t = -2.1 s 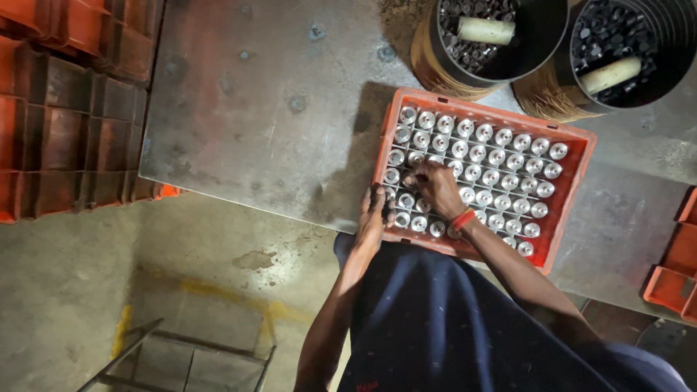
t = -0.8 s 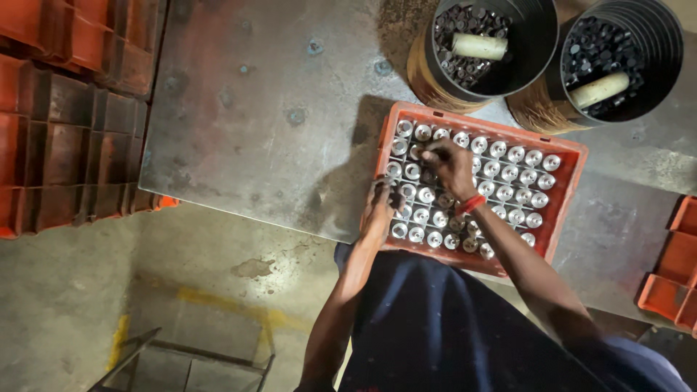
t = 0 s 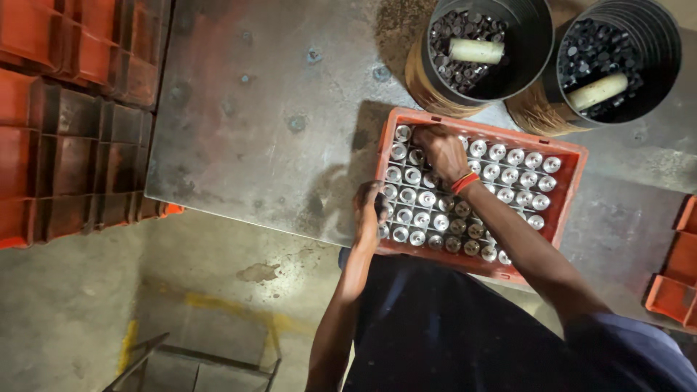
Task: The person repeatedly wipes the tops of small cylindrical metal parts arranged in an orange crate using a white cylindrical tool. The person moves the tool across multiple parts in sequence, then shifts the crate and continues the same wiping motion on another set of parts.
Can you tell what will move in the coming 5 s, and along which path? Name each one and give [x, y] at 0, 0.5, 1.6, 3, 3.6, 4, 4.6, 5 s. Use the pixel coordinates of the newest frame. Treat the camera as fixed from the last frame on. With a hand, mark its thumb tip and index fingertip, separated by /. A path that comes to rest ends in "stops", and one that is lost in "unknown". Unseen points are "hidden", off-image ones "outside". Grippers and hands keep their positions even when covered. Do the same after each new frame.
handful of small black caps: [380, 206] [369, 215] [507, 150] [399, 237] [427, 253] [416, 243] [439, 248] [441, 245]
left hand: [375, 185]/[380, 185] [365, 197]/[370, 197] [396, 202]/[405, 196] [391, 219]/[397, 223] [435, 239]/[433, 243] [415, 223]/[419, 230] [440, 228]/[442, 228] [445, 227]/[456, 226]
right hand: [428, 142]/[419, 132] [466, 124]/[471, 121] [515, 133]/[509, 134] [443, 237]/[441, 227] [442, 244]/[435, 234] [444, 245]/[446, 237] [465, 244]/[467, 236] [460, 243]/[462, 234]

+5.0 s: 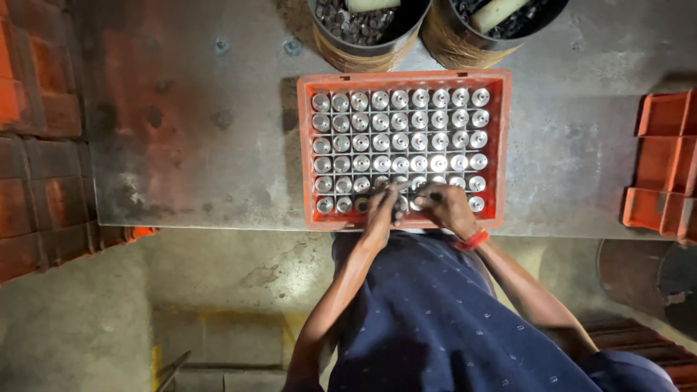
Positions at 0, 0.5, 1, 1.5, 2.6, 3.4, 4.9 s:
handful of small black caps: [397, 206] [399, 207] [421, 209] [414, 206] [406, 204] [349, 206] [358, 186]
left hand: [395, 186]/[409, 183] [396, 189]/[408, 194] [422, 189]/[430, 186] [416, 186]/[422, 189] [407, 186]/[419, 183] [342, 184]/[347, 188] [345, 164]/[358, 160]
right hand: [418, 199]/[419, 190] [440, 206]/[441, 200] [428, 208]/[427, 197] [448, 199]/[450, 196] [473, 200]/[475, 188] [370, 184]/[368, 171] [365, 137]/[369, 130]

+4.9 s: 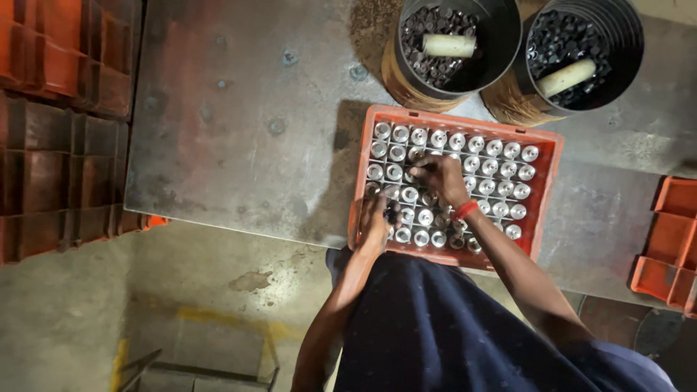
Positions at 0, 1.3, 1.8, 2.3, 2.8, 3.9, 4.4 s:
handful of small black caps: [392, 215] [391, 212] [389, 220] [397, 231] hidden hidden [519, 120]
left hand: [384, 192]/[396, 189] [390, 190]/[391, 189] [379, 197]/[380, 195] [396, 210]/[389, 206] [382, 216]/[374, 209] [383, 284]/[389, 277] [399, 236]/[400, 216]
right hand: [409, 170]/[412, 164] [428, 168]/[429, 160] [416, 140]/[415, 134] [428, 216]/[428, 206] [451, 165]/[450, 159] [563, 11]/[555, 26] [538, 87]/[517, 108]

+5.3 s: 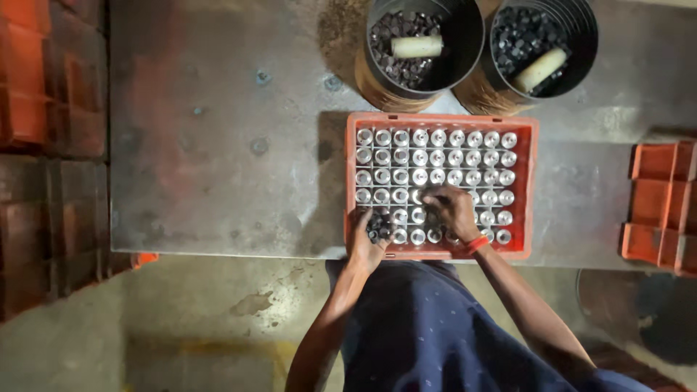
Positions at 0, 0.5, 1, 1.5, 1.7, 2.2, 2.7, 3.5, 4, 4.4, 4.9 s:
handful of small black caps: [378, 226] [378, 227] [388, 220] [381, 225] [383, 220] [398, 220] [389, 220] [398, 242] [428, 234] [409, 237] [430, 240]
left hand: [370, 210]/[379, 213] [367, 211]/[379, 209] [383, 201]/[390, 193] [373, 205]/[385, 208] [375, 202]/[385, 197] [395, 199]/[401, 198] [387, 201]/[390, 191] [395, 224]/[397, 222] [426, 220]/[426, 215] [403, 220]/[408, 221] [426, 218]/[437, 220]
right hand: [424, 198]/[425, 192] [429, 171]/[421, 162] [411, 174]/[411, 163] [422, 155]/[418, 148] [419, 157]/[408, 145] [420, 170]/[422, 167] [419, 158]/[424, 142] [426, 219]/[424, 215] [439, 228]/[430, 226] [439, 213]/[441, 210] [467, 221]/[471, 214]

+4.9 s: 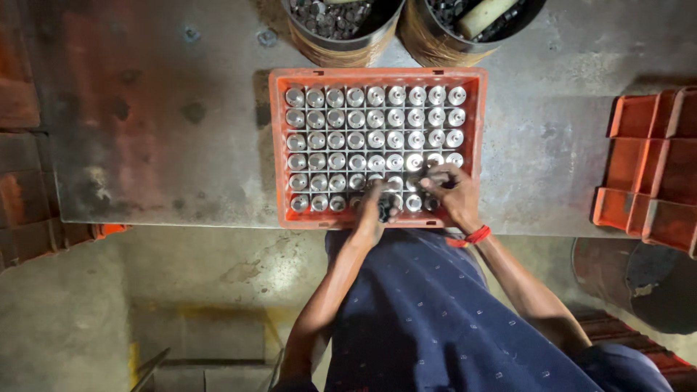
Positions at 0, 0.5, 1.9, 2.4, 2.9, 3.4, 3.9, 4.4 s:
handful of small black caps: [386, 206] [394, 199] [391, 200] [355, 198] [364, 190] [350, 190] [361, 185] [363, 180]
left hand: [381, 182]/[394, 185] [397, 184]/[403, 184] [388, 183]/[397, 184] [360, 182]/[362, 187] [365, 182]/[363, 171] [347, 173]/[357, 167] [353, 166]/[361, 162] [361, 164]/[357, 160]
right hand: [424, 184]/[430, 177] [409, 186]/[408, 171] [452, 198]/[447, 181] [395, 173]/[398, 159] [367, 191]/[369, 182] [395, 145]/[386, 134] [395, 126]/[392, 121] [357, 177]/[356, 167]

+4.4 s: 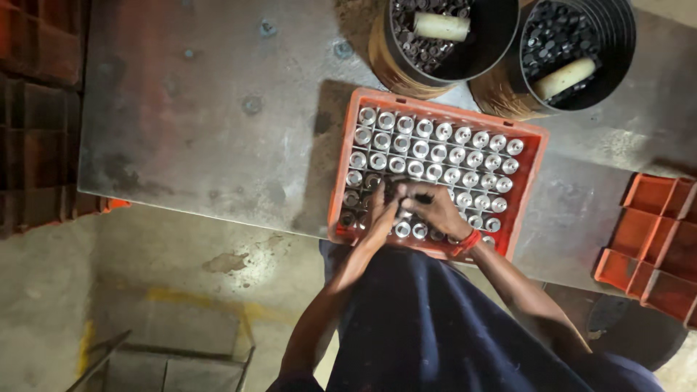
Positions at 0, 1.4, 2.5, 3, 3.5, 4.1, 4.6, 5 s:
handful of small black caps: [394, 203] [384, 222] [352, 221] [375, 209] [406, 229] [380, 213] [393, 211] [392, 210]
left hand: [398, 188]/[391, 181] [387, 206]/[389, 204] [346, 202]/[351, 203] [370, 191]/[376, 190] [401, 199]/[413, 200] [382, 196]/[390, 192] [394, 190]/[397, 192] [391, 190]/[396, 194]
right hand: [401, 203]/[399, 193] [434, 212]/[428, 191] [578, 1]/[560, 13] [542, 74]/[522, 87] [411, 210]/[414, 201] [447, 181]/[446, 163] [455, 167]/[456, 160] [447, 163]/[452, 151]

